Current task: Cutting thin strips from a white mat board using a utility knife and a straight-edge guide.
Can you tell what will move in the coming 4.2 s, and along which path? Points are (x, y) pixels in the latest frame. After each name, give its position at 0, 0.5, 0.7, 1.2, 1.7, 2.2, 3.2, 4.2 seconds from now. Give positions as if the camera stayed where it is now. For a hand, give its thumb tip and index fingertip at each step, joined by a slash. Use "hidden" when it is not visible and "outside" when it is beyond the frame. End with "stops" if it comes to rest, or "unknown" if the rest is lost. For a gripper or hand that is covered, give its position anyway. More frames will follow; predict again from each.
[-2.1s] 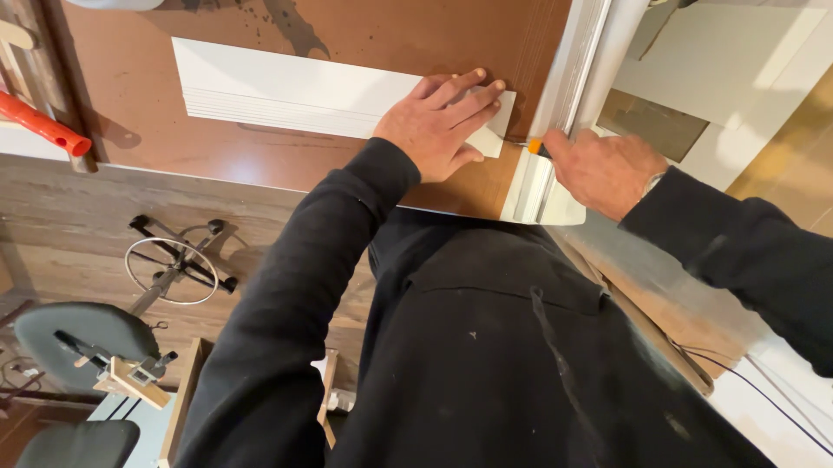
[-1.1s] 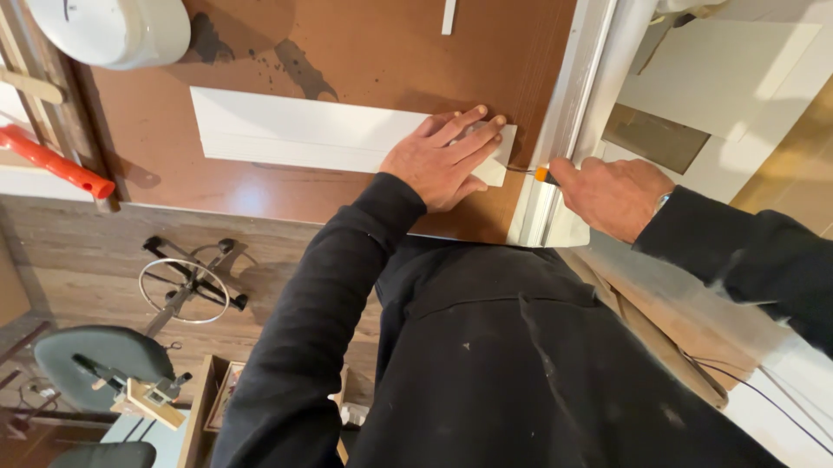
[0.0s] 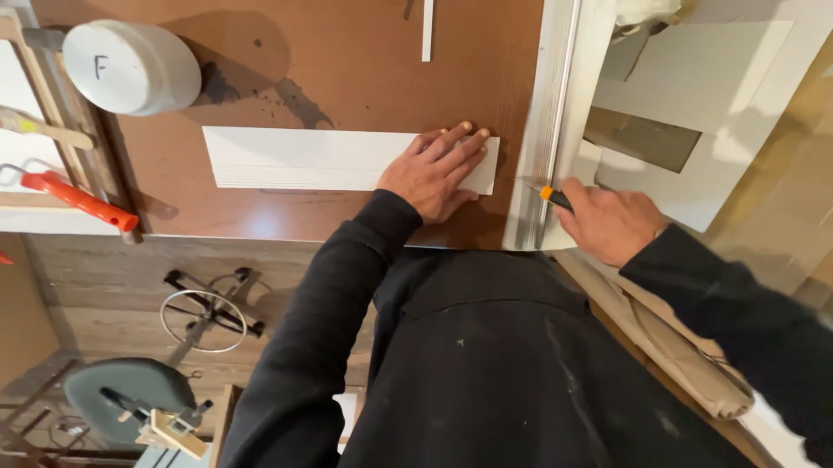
orange and black utility knife: (558, 199) (507, 224) (489, 224) (481, 224) (478, 224) stops
right hand: (559, 212)/(576, 194) (499, 239)/(518, 222) (477, 236)/(499, 226) (467, 234)/(488, 231) (463, 234)/(486, 228) (460, 231)/(482, 232) (459, 228)/(482, 229) (460, 233)/(481, 238)

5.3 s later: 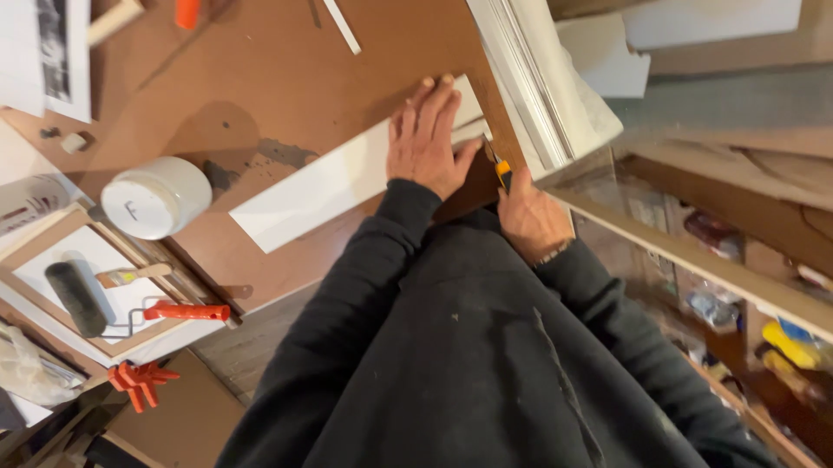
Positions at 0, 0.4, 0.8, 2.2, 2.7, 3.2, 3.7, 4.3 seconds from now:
orange and black utility knife: (505, 175) (503, 177) (504, 173) (560, 209) (593, 240) (553, 201) (496, 123) (497, 107)
bunch of thin white mat board strips: (367, 183) (371, 189) (375, 187) (368, 233) (368, 233) (368, 233) (351, 225) (353, 212)
left hand: (473, 142)/(453, 94) (477, 141)/(456, 92) (475, 140)/(462, 94) (447, 161)/(405, 120) (378, 198)/(333, 167) (416, 210)/(403, 167) (442, 210)/(429, 159) (444, 204)/(430, 154)
right hand: (498, 192)/(520, 183) (499, 195)/(521, 185) (501, 195)/(522, 186) (550, 224)/(565, 222) (587, 249)/(587, 256) (523, 211)/(543, 205) (475, 147)/(504, 127) (479, 138)/(496, 117)

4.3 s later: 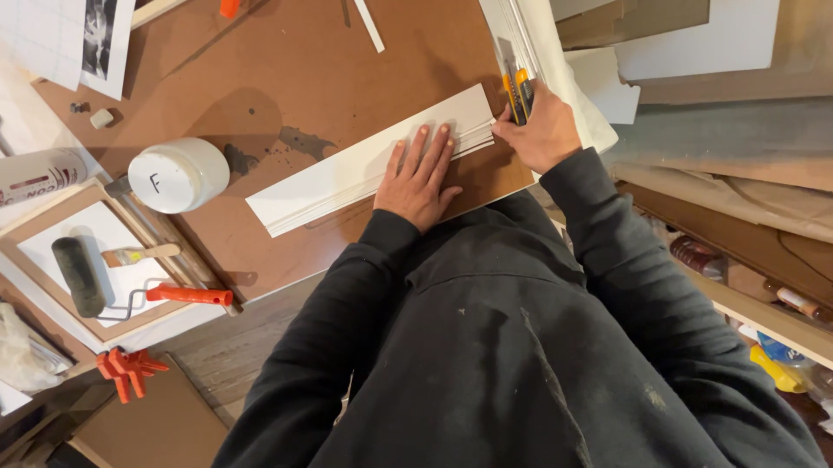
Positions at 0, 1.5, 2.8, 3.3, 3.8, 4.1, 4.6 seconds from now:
orange and black utility knife: (518, 95) (609, 237) (456, 36) stops
white mat board: (370, 156) (371, 156) (354, 186) stops
bunch of thin white mat board strips: (381, 181) (391, 177) (359, 223) (377, 233) (379, 233) (380, 239) (375, 241)
left hand: (458, 190)/(450, 139) (397, 124)/(397, 109) (318, 258)/(296, 235) (331, 258)/(326, 254) (340, 249)/(338, 242) (356, 251)/(355, 247) (362, 249)/(360, 239)
right hand: (498, 125)/(514, 107) (596, 251)/(617, 238) (428, 197)/(424, 183) (438, 211)/(438, 203) (402, 232)/(399, 225) (392, 236)/(391, 227) (385, 236)/(388, 229)

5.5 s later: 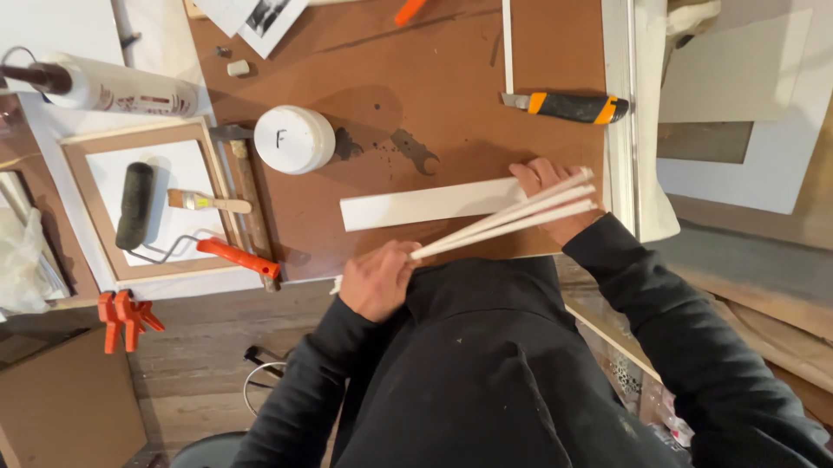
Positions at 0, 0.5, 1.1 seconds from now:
white mat board: (456, 200) (597, 39) hidden
bunch of thin white mat board strips: (471, 234) (462, 209) (453, 146)
left hand: (414, 259)/(407, 254) (410, 238)/(402, 233) (408, 209)/(404, 198)
right hand: (527, 201)/(521, 171) (569, 147)/(578, 129) outside

